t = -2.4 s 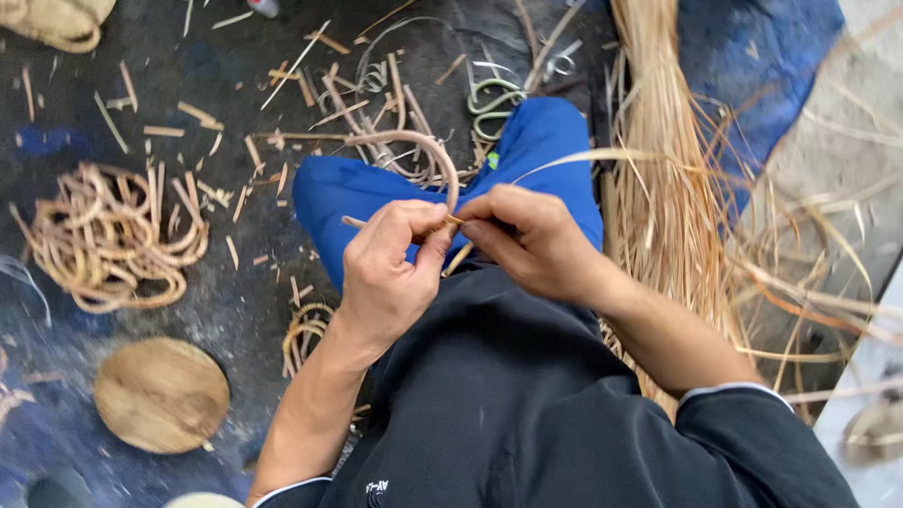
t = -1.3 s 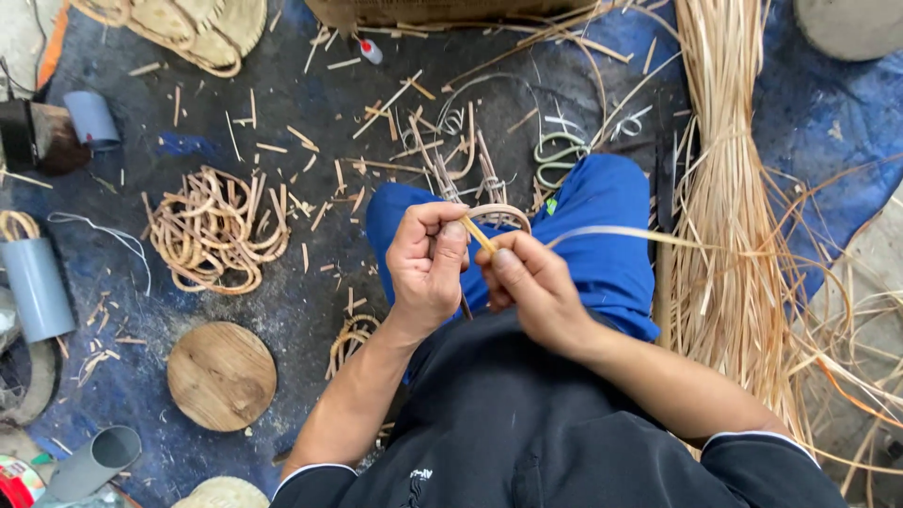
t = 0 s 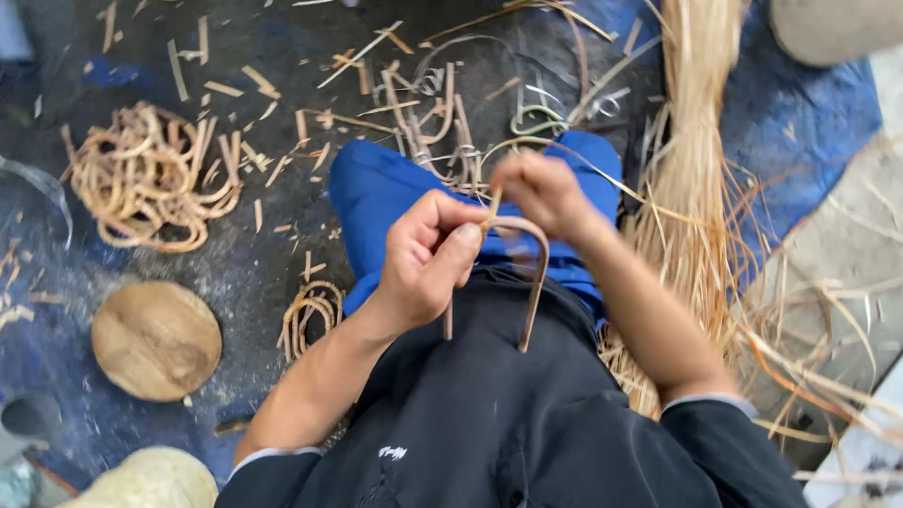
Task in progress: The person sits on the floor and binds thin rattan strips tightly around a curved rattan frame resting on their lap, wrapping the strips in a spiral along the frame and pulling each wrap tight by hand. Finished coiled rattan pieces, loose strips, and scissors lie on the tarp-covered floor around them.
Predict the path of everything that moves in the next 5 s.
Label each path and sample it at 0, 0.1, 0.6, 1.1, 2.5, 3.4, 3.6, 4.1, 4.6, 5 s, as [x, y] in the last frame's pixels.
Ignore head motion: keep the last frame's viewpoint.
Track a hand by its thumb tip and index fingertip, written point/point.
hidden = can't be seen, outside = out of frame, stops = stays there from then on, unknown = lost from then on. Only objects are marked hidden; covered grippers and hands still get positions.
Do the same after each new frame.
U-shaped rattan frame: [505, 223] [499, 221] [511, 179] [498, 176] [491, 158] [506, 187] [511, 191] [498, 193] [505, 167] [512, 202]
thin flat rattan strip: [495, 200] [483, 190] [504, 213] [493, 197] [492, 194] [603, 186] [608, 208] [532, 212] [491, 197] [510, 180]
left hand: [473, 231]/[481, 220] [473, 233]/[477, 227] [484, 193]/[486, 179] [455, 187]/[459, 172] [458, 167]/[461, 159] [480, 190]/[483, 177] [478, 197]/[488, 186] [475, 203]/[473, 197] [472, 171]/[475, 162] [494, 205]/[494, 197]
right hand: [502, 180]/[498, 183] [491, 156]/[484, 148] [517, 250]/[501, 232] [503, 209]/[495, 209] [505, 218]/[489, 227] [514, 236]/[513, 225] [522, 243]/[522, 231] [550, 229]/[578, 243] [501, 235]/[485, 222] [554, 158]/[535, 145]

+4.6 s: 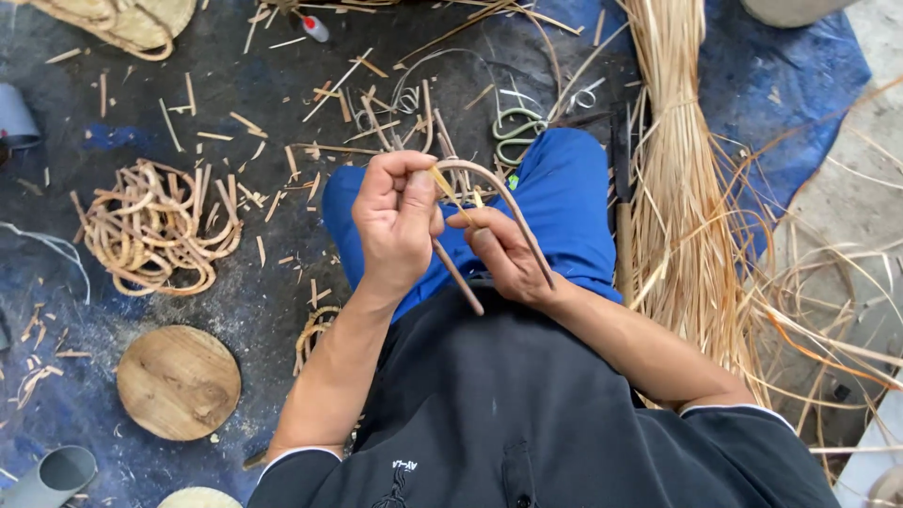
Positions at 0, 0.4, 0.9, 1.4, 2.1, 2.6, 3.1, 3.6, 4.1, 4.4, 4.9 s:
U-shaped rattan frame: [454, 165] [471, 198] [472, 183] [459, 186] [489, 221] [468, 221] [463, 230] [485, 201] [464, 187] [456, 201] [476, 216]
thin flat rattan strip: [451, 196] [461, 177] [613, 260] [479, 285] [487, 201] [502, 279] [452, 207] [524, 188] [464, 232] [460, 209] [471, 191]
left hand: [423, 175]/[425, 166] [452, 204]/[452, 196] [449, 198]/[453, 184] [422, 192]/[428, 181] [465, 222]/[473, 211] [448, 228]/[454, 217] [442, 238]/[441, 230] [465, 227]/[472, 194] [431, 197]/[437, 182] [428, 212]/[438, 199] [455, 226]/[465, 214]
right hand: [472, 232]/[454, 222] [498, 148]/[475, 139] [464, 256]/[444, 228] [484, 211]/[472, 212] [500, 187]/[501, 172] [503, 248]/[492, 255] [462, 195]/[460, 188] [539, 260]/[536, 249] [460, 260]/[464, 250] [466, 212]/[458, 195] [476, 169]/[478, 171]

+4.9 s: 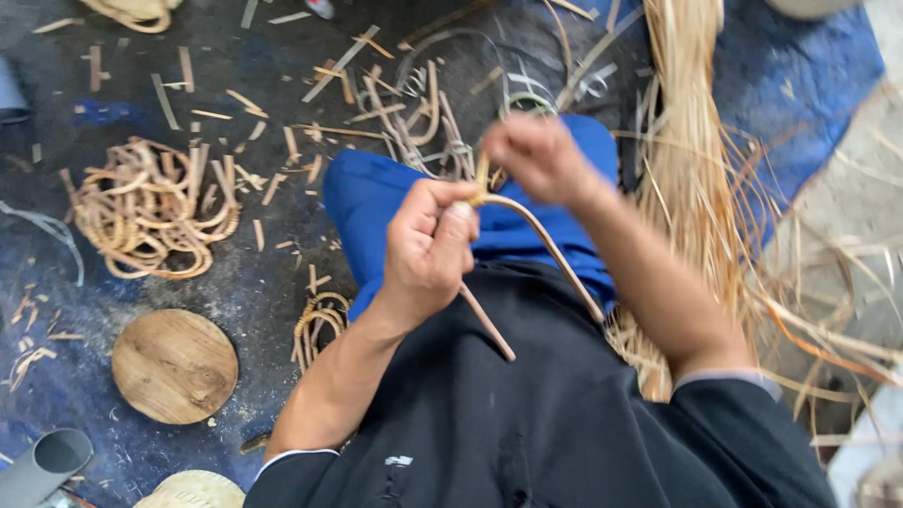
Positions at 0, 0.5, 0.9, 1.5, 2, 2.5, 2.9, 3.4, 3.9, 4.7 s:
U-shaped rattan frame: [487, 199] [464, 173] [431, 164] [442, 177] [456, 217] [433, 224] [472, 178] [444, 183] [453, 196] [466, 208]
thin flat rattan strip: [483, 172] [474, 229] [460, 210] [451, 213] [453, 222] [459, 200] [533, 189] [449, 221] [449, 183] [465, 181]
left hand: [465, 208]/[476, 196] [434, 181]/[441, 168] [406, 185]/[410, 161] [414, 188]/[422, 177] [427, 218]/[437, 209] [451, 217]/[453, 196] [457, 217]/[462, 195] [418, 193]/[420, 179] [440, 203]/[438, 194] [451, 210]/[453, 204]
right hand: [488, 150]/[490, 152] [486, 273]/[495, 257] [484, 241]/[498, 241] [470, 235]/[442, 211] [468, 219]/[458, 218] [497, 227]/[463, 205] [457, 230]/[444, 241] [469, 247]/[462, 250] [467, 187]/[469, 165] [480, 159]/[465, 141]

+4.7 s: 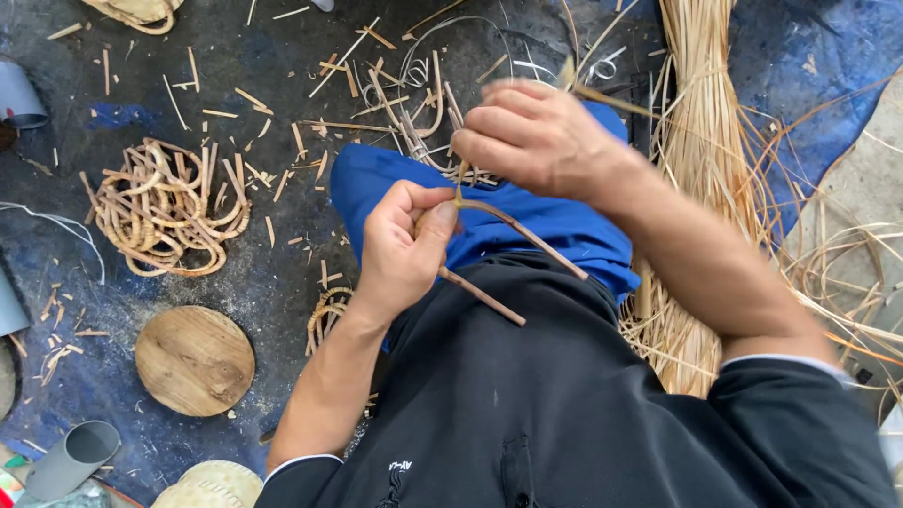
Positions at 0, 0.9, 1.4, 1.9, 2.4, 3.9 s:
U-shaped rattan frame: [463, 203] [438, 169] [427, 167] [425, 173] [424, 185] [438, 221]
thin flat rattan strip: [461, 175] [452, 212] [477, 201] [447, 217] [455, 218] [448, 220]
left hand: [447, 205]/[450, 199] [411, 181]/[412, 163] [402, 178]/[404, 160] [403, 180]/[409, 169] [397, 185]/[414, 178] [428, 219]/[433, 219]
right hand: [476, 152]/[459, 134] [487, 243]/[475, 247] [494, 223]/[483, 221] [477, 251]/[477, 258] [473, 236]/[478, 247] [467, 230]/[469, 221]

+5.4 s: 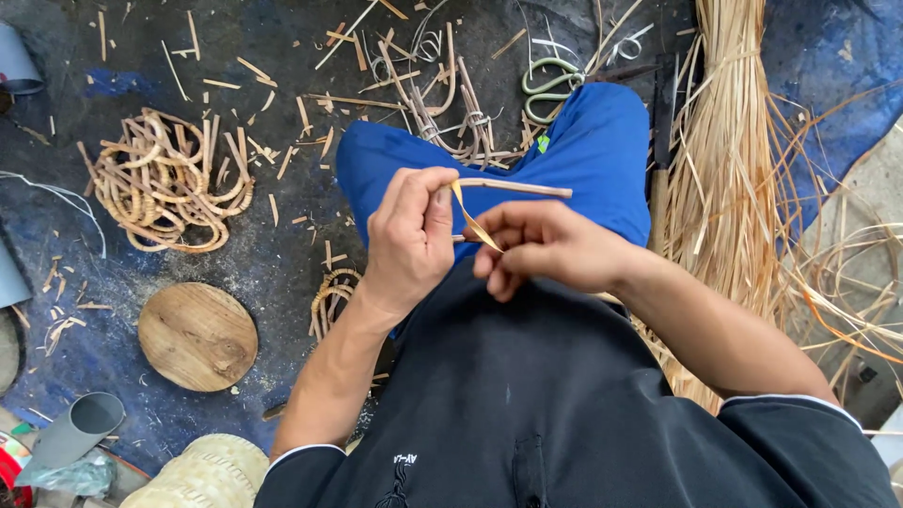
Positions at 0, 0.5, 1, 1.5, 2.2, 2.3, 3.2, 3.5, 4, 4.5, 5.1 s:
U-shaped rattan frame: [463, 182] [475, 194] [479, 202] [479, 202] [478, 208] [481, 214] [459, 198] [473, 216] [473, 207] [475, 217] [477, 201]
thin flat rattan strip: [480, 233] [481, 206] [478, 217] [490, 231] [615, 193] [621, 201] [473, 206] [476, 189] [483, 236] [486, 234] [488, 167]
left hand: [442, 184]/[447, 172] [467, 199]/[460, 189] [473, 206]/[471, 190] [463, 205]/[469, 192] [469, 212]/[469, 204] [473, 217]/[475, 210] [449, 204]/[459, 198] [467, 212]/[474, 208] [460, 208]/[470, 204] [460, 213]/[473, 211] [474, 205]/[483, 200]
right hand: [499, 253]/[469, 235] [489, 224]/[495, 218] [492, 247]/[496, 244] [497, 243]/[502, 254] [491, 234]/[501, 222] [497, 227]/[506, 219] [484, 205]/[490, 217] [479, 166]/[486, 172] [514, 261]/[495, 254] [500, 255]/[501, 252] [501, 146]/[502, 137]

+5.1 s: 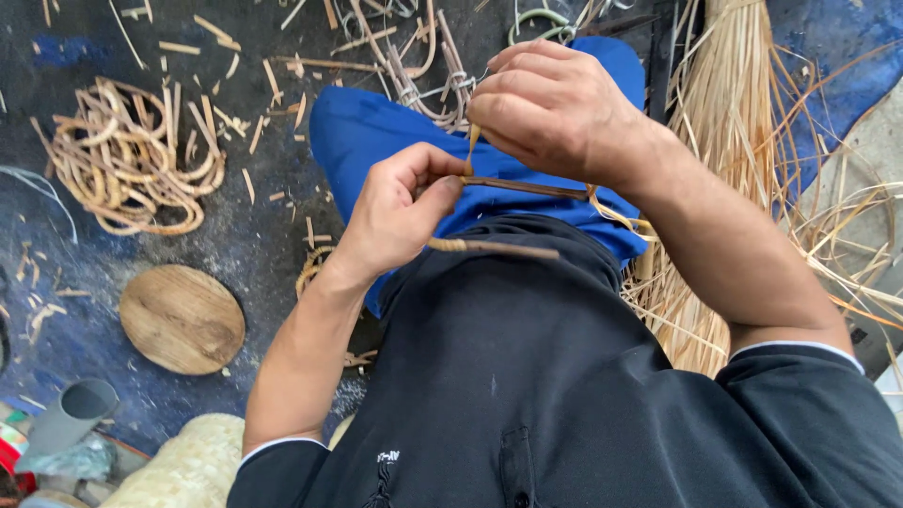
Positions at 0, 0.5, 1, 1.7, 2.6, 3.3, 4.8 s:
U-shaped rattan frame: [463, 181] [469, 178] [416, 147] [420, 176] [423, 197] [431, 177] [435, 180]
thin flat rattan strip: [473, 144] [495, 118] [509, 114] [475, 114] [479, 127] [477, 92] [517, 62]
green-handled scissors: [539, 24] [539, 24] [539, 24] [534, 5] [539, 5] outside [550, 181]
left hand: [459, 185]/[469, 179] [460, 176]/[467, 173] [407, 143]/[410, 142] [416, 175]/[422, 170] [417, 199]/[423, 199] [420, 177]/[424, 176] [428, 182]/[432, 175]
right hand: [486, 121]/[487, 111] [522, 125]/[516, 97] [552, 45]/[556, 50] [520, 38]/[549, 30] [544, 18]/[545, 36] [576, 14]/[567, 49] [565, 228]/[581, 223]

